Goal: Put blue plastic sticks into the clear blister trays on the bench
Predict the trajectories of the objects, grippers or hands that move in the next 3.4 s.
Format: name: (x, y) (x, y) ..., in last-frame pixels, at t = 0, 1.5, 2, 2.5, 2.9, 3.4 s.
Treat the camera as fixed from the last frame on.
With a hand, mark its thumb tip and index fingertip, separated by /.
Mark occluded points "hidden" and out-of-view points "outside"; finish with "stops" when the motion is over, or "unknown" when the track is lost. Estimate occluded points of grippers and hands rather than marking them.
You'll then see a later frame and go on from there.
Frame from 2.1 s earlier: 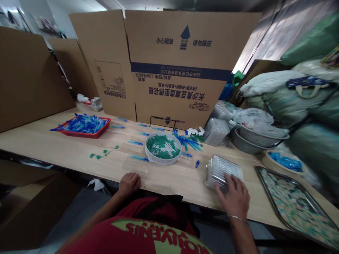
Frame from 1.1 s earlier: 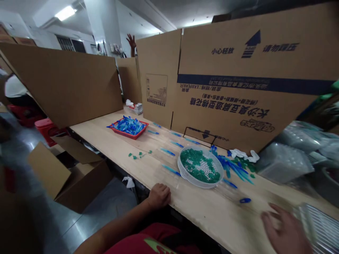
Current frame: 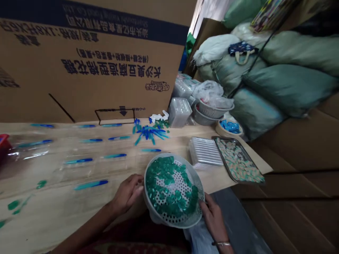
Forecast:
white round sieve of green pieces: (174, 190) (218, 87) (201, 98) (196, 97) stops
stack of clear blister trays: (205, 152) (205, 152) (205, 152) (205, 152) (205, 157) (195, 154)
right hand: (200, 199)/(195, 194) (229, 99)/(227, 102) (215, 107)/(214, 106) (208, 119)/(212, 118) (209, 150)/(215, 147) (210, 134)/(207, 138)

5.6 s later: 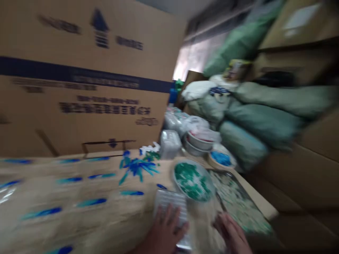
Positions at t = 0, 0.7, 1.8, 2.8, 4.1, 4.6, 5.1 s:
stack of clear blister trays: (172, 217) (177, 222) (172, 202) (172, 202) (177, 236) (172, 237) (161, 205)
clear blister tray: hidden (146, 230) (125, 164) (129, 164) (129, 160) stops
clear blister tray: hidden hidden hidden hidden hidden (199, 205) (110, 190)
bunch of blue plastic sticks: (138, 167) (138, 167) (163, 181) (166, 180) stops
left hand: (182, 252)/(193, 225) (135, 209)/(132, 196) (122, 163)/(113, 162) (125, 171)/(126, 163) (186, 247)/(185, 205) (187, 237)/(176, 191) (117, 187)/(105, 180)
right hand: (219, 219)/(216, 219) (174, 200)/(177, 211) (149, 170)/(149, 170) (153, 159)/(153, 162) (189, 221)/(192, 232) (210, 196)/(211, 210) (143, 172)/(140, 175)

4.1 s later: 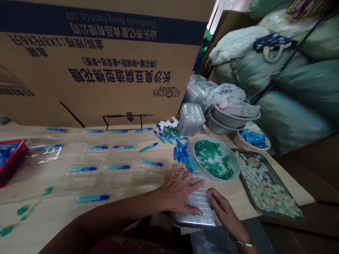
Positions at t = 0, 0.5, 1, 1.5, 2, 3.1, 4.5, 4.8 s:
stack of clear blister trays: (194, 205) (191, 207) (181, 180) (181, 180) (181, 180) (193, 206) (189, 212) (190, 214)
clear blister tray: hidden (221, 183) (129, 160) (150, 150) stops
clear blister tray: hidden hidden hidden hidden hidden hidden (144, 208) (144, 217)
blue plastic stick: (148, 147) (148, 147) (146, 149) (170, 141) (156, 145) (152, 146) stops
left hand: (203, 215)/(204, 181) (207, 210)/(195, 167) (135, 158)/(124, 151) (150, 155)/(152, 156) (152, 169)/(154, 162) (193, 214)/(190, 182) (137, 200)/(129, 188) (144, 203)/(139, 185)
right hand: (207, 195)/(208, 203) (240, 178)/(237, 191) (159, 146)/(155, 149) (176, 146)/(174, 147) (163, 148)/(162, 148) (207, 201)/(205, 207) (204, 205)/(206, 209) (207, 208)/(208, 214)

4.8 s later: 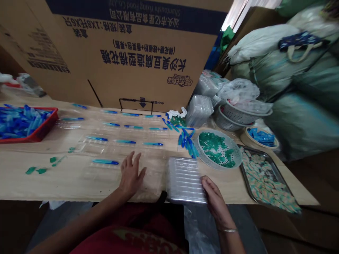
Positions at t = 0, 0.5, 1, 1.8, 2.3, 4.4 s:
stack of clear blister trays: (186, 180) (192, 172) (186, 170) stops
clear blister tray: hidden (237, 192) (130, 196) (75, 181) (76, 182) hidden
left hand: (146, 170)/(144, 155) (198, 202)/(198, 174) (121, 192)/(119, 176) (63, 168)/(58, 169) (58, 175)/(53, 173) (170, 167)/(177, 153)
right hand: (202, 179)/(202, 186) (258, 195)/(259, 209) (164, 190)/(161, 190) (121, 191)/(112, 184) unknown

